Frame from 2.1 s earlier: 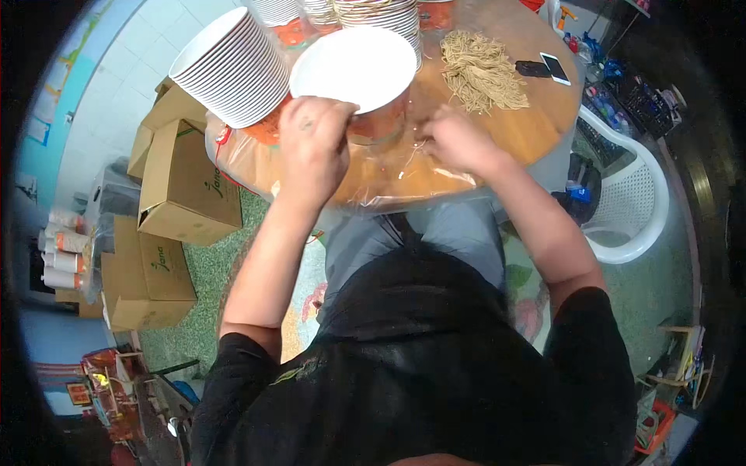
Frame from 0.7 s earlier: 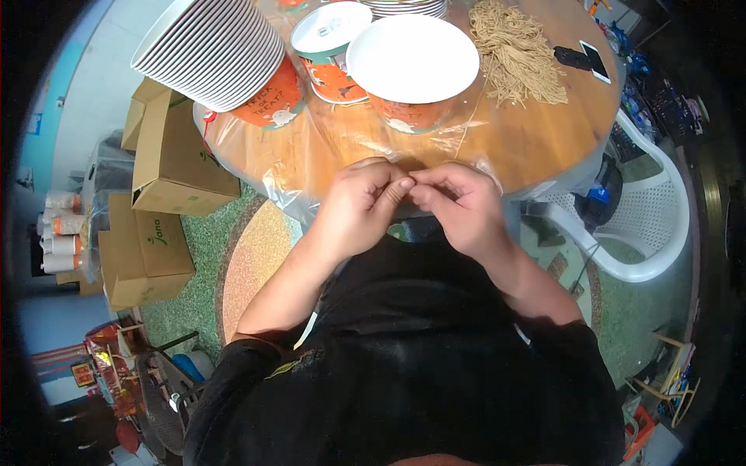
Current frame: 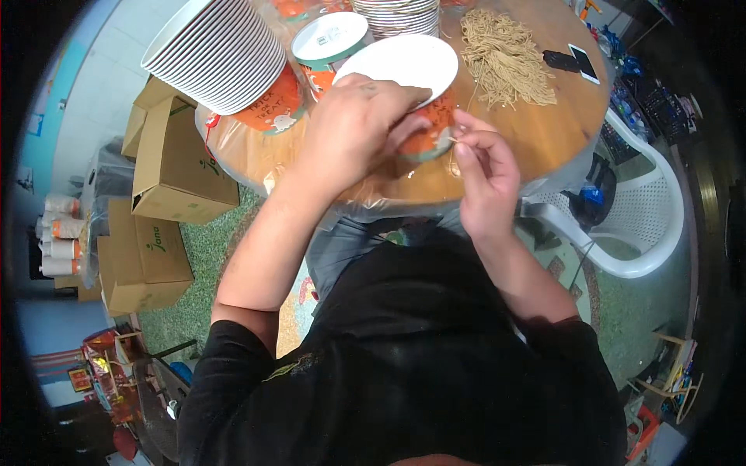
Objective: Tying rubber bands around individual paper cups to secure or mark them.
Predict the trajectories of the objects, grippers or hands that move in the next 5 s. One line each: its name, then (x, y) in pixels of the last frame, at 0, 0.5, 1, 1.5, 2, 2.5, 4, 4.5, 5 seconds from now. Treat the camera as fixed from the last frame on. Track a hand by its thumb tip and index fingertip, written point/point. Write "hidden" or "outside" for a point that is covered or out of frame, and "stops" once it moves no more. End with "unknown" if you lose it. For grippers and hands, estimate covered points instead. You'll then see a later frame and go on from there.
orange paper bucket with white inside: (408, 82) (393, 89) (386, 98) (390, 105) (404, 134) (395, 133) (403, 96) (403, 96) (410, 97)
piece of tan twine: (455, 139) (444, 143) (445, 146) (436, 143) (440, 139) (437, 140) (463, 151) (464, 145) (458, 138)
left hand: (426, 121)/(424, 101) (408, 151)/(411, 110) (397, 148)/(398, 121) (378, 145)/(380, 128) (392, 139)/(383, 121) (373, 148)/(367, 121) (423, 172)/(435, 150) (412, 149)/(424, 137) (416, 123)/(423, 119)
right hand: (459, 144)/(460, 137) (443, 150)/(445, 142) (439, 155)/(440, 144) (430, 148)/(432, 146) (440, 145)/(437, 140) (440, 148)/(435, 142) (444, 165)/(445, 166) (434, 166)/(437, 166) (426, 144)/(430, 148)

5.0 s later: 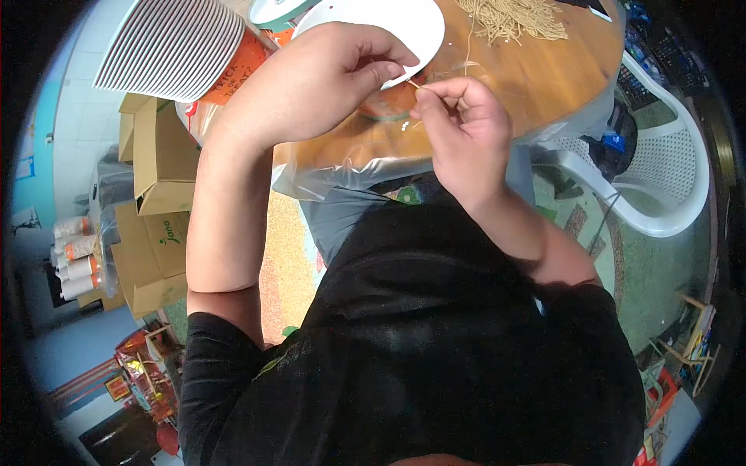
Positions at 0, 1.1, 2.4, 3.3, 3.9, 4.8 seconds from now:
orange paper bucket with white inside: (385, 37) (374, 33) (372, 27) (352, 31) (354, 28) (369, 21)
piece of tan twine: (455, 79) (453, 72) (456, 63) (424, 80) (404, 40) (407, 55)
left hand: (398, 66)/(408, 61) (394, 67)/(401, 66) (399, 76)/(396, 77) (374, 61)/(377, 47) (386, 59)/(376, 34) (406, 58)/(398, 56)
right hand: (416, 91)/(423, 95) (413, 83)/(414, 85) (408, 85)/(415, 85) (454, 92)/(451, 79) (412, 34)/(420, 22) (418, 41)/(419, 16)

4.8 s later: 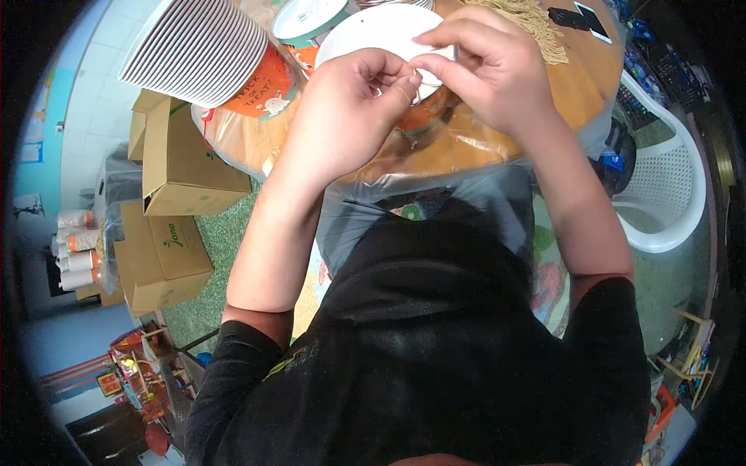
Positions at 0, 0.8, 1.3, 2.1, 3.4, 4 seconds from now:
left hand: (419, 82)/(411, 79) (414, 75)/(410, 78) (414, 102)/(412, 84) (408, 86)/(402, 86) (403, 106)/(401, 103) (415, 71)/(406, 68)
right hand: (430, 68)/(432, 45) (421, 90)/(426, 88) (431, 83)/(420, 94) (422, 91)/(418, 83) (427, 53)/(427, 48) (434, 102)/(428, 93)

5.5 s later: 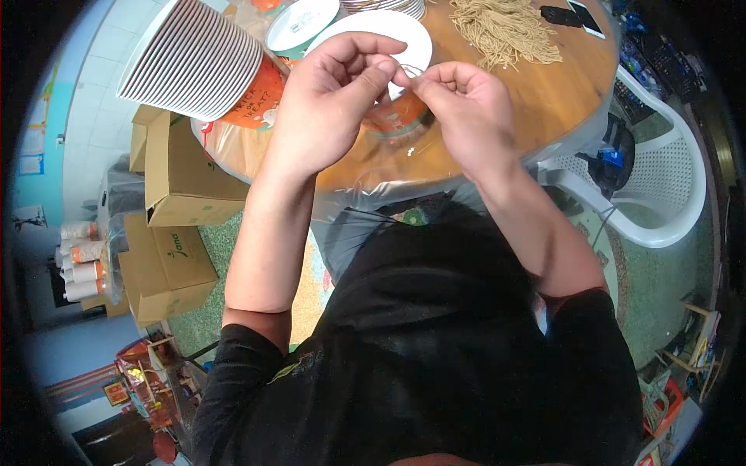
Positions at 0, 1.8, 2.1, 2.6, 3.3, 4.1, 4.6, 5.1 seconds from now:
orange paper bucket with white inside: (379, 61) (373, 53) (373, 54) (374, 56) (376, 52) (390, 59) (402, 68) (387, 74)
piece of tan twine: (410, 72) (407, 74) (408, 77) (397, 83) (412, 85) (425, 126) (434, 105) (426, 85)
left hand: (392, 63)/(402, 48) (403, 77)/(400, 64) (401, 77)/(400, 61) (397, 66)/(394, 60) (402, 71)/(400, 77) (420, 120)/(416, 107) (379, 114)/(370, 115) (382, 139)/(374, 113)
right hand: (415, 78)/(415, 84) (409, 78)/(404, 66) (419, 72)/(407, 62) (419, 79)/(413, 73) (424, 96)/(444, 98) (431, 147)/(450, 136) (483, 103)/(483, 92) (502, 69)/(497, 74)

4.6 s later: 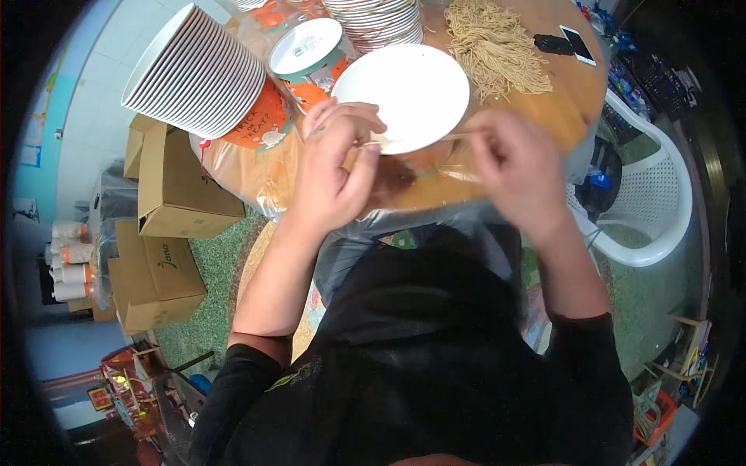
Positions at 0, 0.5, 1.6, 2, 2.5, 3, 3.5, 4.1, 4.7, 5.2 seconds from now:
orange paper bucket with white inside: (401, 103) (386, 105) (374, 105) (374, 105) (374, 105) (374, 105) (378, 96) stops
piece of tan twine: (429, 139) (422, 116) (421, 123) (433, 117) (420, 111) (438, 96) (433, 95) (435, 94) (442, 105) (418, 116)
left hand: (377, 145)/(368, 146) (379, 171)/(373, 147) (434, 213)/(423, 177) (408, 200)/(414, 185) (396, 198)/(391, 184) (387, 122)/(398, 109) (400, 128)/(408, 125) (405, 131)/(410, 129) (405, 123)/(397, 124) (409, 113)/(403, 112)
right hand: (476, 138)/(476, 127) (495, 102)/(490, 107) (476, 133)/(449, 148) (456, 147)/(459, 128) (407, 198)/(407, 182) (427, 150)/(436, 148) (422, 148)/(431, 148) (421, 146)/(427, 142) (461, 97)/(461, 92) (428, 113)/(429, 109)

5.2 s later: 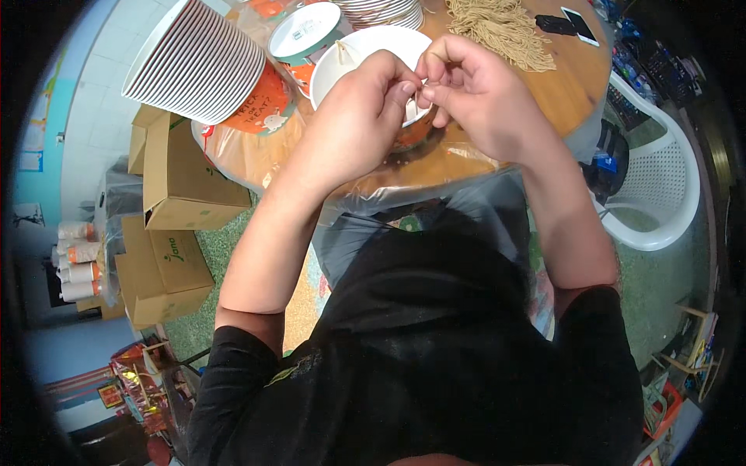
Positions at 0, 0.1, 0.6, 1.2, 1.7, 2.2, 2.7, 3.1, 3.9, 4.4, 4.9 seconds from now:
piece of tan twine: (418, 91) (417, 90) (418, 91) (420, 97) (425, 97) (409, 101) (412, 101) (414, 104) (408, 104) (405, 106) (412, 109)
left hand: (410, 88)/(404, 87) (409, 87)/(404, 87) (409, 89)/(405, 83) (414, 107)/(420, 92) (412, 100)/(407, 96) (400, 92)/(397, 101) (410, 107)/(405, 99) (403, 96)/(399, 97) (402, 98)/(402, 108) (403, 81)/(402, 74) (405, 88)/(401, 70)
right hand: (429, 87)/(430, 83) (425, 88)/(430, 81) (415, 99)/(425, 93) (428, 98)/(438, 91) (420, 115)/(434, 101) (418, 105)/(422, 102) (420, 106)/(418, 104) (420, 112)/(429, 101) (415, 113)/(423, 108) (419, 124)/(428, 122) (432, 123)/(420, 115)

